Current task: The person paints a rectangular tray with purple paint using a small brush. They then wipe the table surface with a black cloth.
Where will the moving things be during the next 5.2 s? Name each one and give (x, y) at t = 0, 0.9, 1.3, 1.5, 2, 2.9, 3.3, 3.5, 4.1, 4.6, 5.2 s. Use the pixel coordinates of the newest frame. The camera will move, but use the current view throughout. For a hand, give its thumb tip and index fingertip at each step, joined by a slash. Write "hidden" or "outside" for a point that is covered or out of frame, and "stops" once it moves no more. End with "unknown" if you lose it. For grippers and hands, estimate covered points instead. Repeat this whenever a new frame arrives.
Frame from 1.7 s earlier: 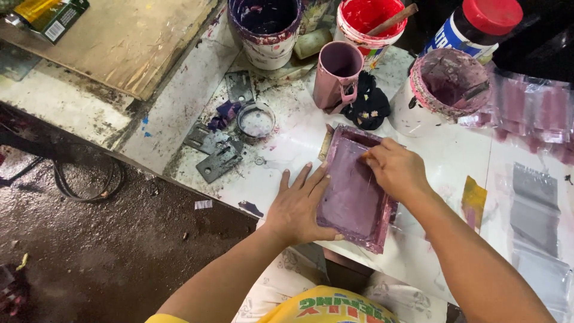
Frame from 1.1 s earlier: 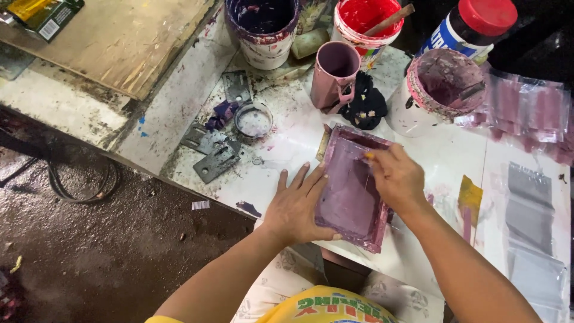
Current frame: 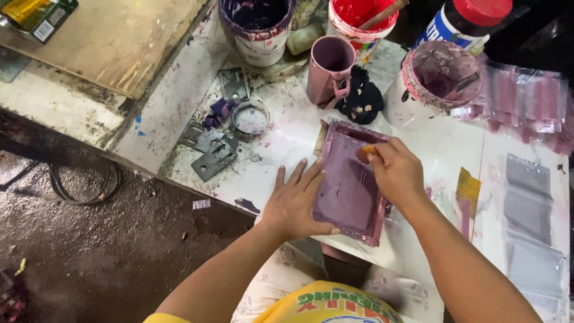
small yellow squeegee: (366, 152) (361, 143) (344, 209) (344, 208) (357, 172) (363, 147) (345, 211) (349, 191) (361, 149) (361, 138) (357, 172)
right hand: (367, 156)/(370, 152) (367, 145)/(368, 142) (350, 214)/(347, 213) (351, 212)/(347, 210) (359, 176)/(361, 172) (366, 153)/(365, 150) (349, 213)/(346, 207) (353, 197)/(353, 193) (363, 155)/(363, 150) (364, 146)/(365, 143) (358, 179)/(358, 173)

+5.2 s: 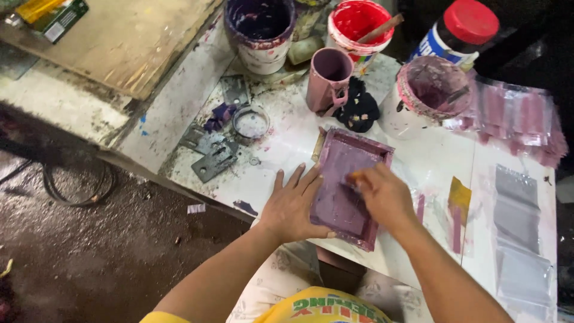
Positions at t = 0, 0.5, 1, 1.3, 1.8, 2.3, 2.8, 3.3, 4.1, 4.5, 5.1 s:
small yellow squeegee: (354, 178) (357, 154) (350, 153) (336, 175) (357, 169) (355, 163) (348, 178) (359, 152) (354, 167) (355, 167) (350, 167)
right hand: (355, 185)/(354, 179) (359, 160)/(361, 155) (353, 155)/(351, 150) (340, 179)/(338, 178) (360, 176)/(363, 173) (359, 168)/(361, 163) (357, 179)/(352, 177) (362, 156)/(361, 155) (354, 173)/(357, 169) (357, 171)/(361, 173) (354, 172)/(355, 173)

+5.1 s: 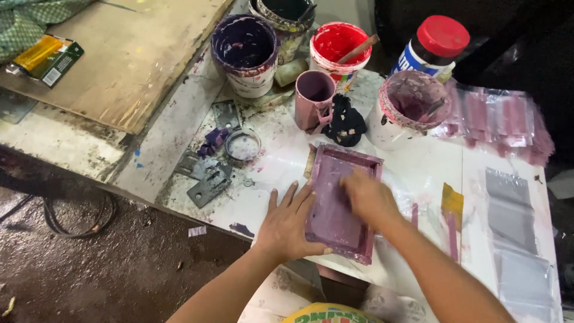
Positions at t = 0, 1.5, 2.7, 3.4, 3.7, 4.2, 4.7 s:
small yellow squeegee: (343, 181) (353, 165) (345, 186) (341, 164) (333, 222) (333, 228) (336, 235)
left hand: (329, 247)/(315, 197) (329, 249)/(316, 197) (329, 249)/(315, 197) (329, 248)/(316, 195) (330, 247)/(316, 195) (323, 247)/(317, 195) (317, 242)/(315, 198)
right hand: (347, 186)/(349, 187) (355, 169)/(356, 166) (348, 189)/(350, 186) (343, 165)/(344, 165) (340, 226)/(335, 227) (338, 229)/(345, 236) (342, 235)/(348, 239)

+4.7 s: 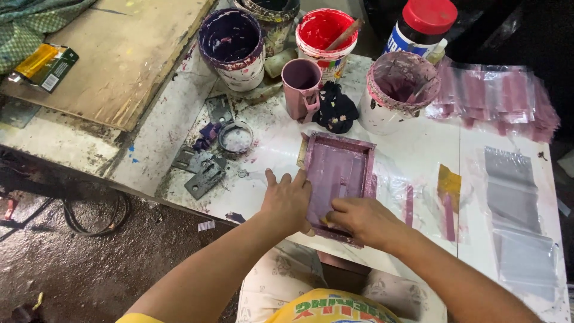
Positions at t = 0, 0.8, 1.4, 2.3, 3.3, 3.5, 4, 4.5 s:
small yellow squeegee: (327, 220) (338, 168) (352, 169) (343, 155) (338, 157) (332, 200) (341, 155) (332, 190)
right hand: (333, 220)/(340, 223) (340, 173)/(341, 171) (355, 171)/(358, 175) (347, 156)/(348, 157) (340, 159)/(342, 160) (342, 206)/(339, 202) (346, 158)/(347, 158) (342, 198)/(340, 197)

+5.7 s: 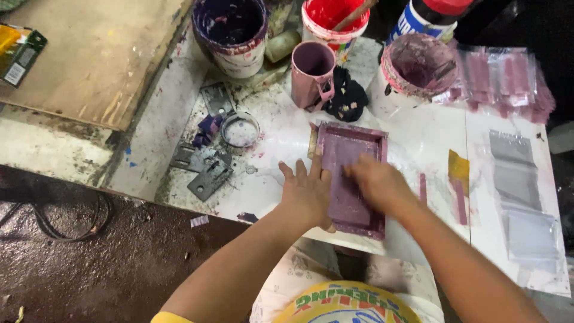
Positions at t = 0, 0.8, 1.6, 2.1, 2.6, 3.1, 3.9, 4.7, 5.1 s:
purple rectangular screen frame tray: (352, 179) (351, 182) (349, 179) (338, 185) (325, 193) (333, 194) (309, 190) (242, 159) (252, 156)
small yellow squeegee: (347, 170) (356, 156) (343, 218) (253, 198) stops
left hand: (329, 231)/(322, 176) (332, 233)/(322, 178) (332, 233)/(319, 176) (316, 187)/(300, 163) (308, 186)/(288, 185) (318, 194)/(303, 190) (298, 181)/(298, 183) (218, 161)/(208, 164) (232, 152)/(208, 146)
right hand: (356, 174)/(356, 179) (357, 162)/(359, 157) (346, 226)/(345, 222) (444, 241)/(447, 226) (453, 238)/(468, 216) stops

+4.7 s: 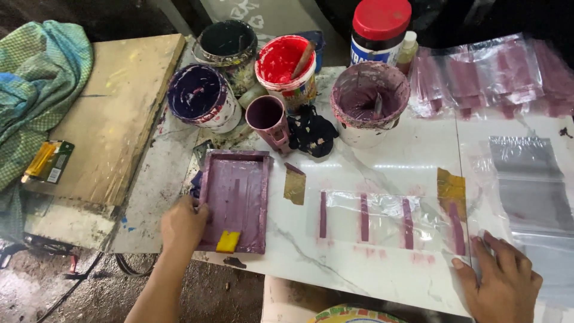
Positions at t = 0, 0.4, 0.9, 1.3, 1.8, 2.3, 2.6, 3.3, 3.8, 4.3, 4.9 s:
clear plastic strip with purple stripes: (387, 221) (387, 221) (387, 221) (387, 221) (390, 219) (410, 214) (489, 177) (534, 54) (501, 66) (497, 74) (497, 74)
left hand: (204, 209)/(197, 213) (210, 202)/(192, 199) (313, 216)/(307, 207) (311, 200)/(310, 189) (316, 199)/(315, 206) (325, 197)/(322, 207) (395, 164)/(388, 158) (423, 42)/(444, 25) (448, 21)/(450, 22) (376, 6)/(374, 13) (331, 170)/(316, 139)
right hand: (457, 262)/(475, 241) (458, 261)/(476, 239) (473, 258)/(489, 234) (491, 220)/(486, 205) (480, 211)/(478, 210) (513, 209)/(507, 214) outside outside outside outside (471, 297)/(473, 280)

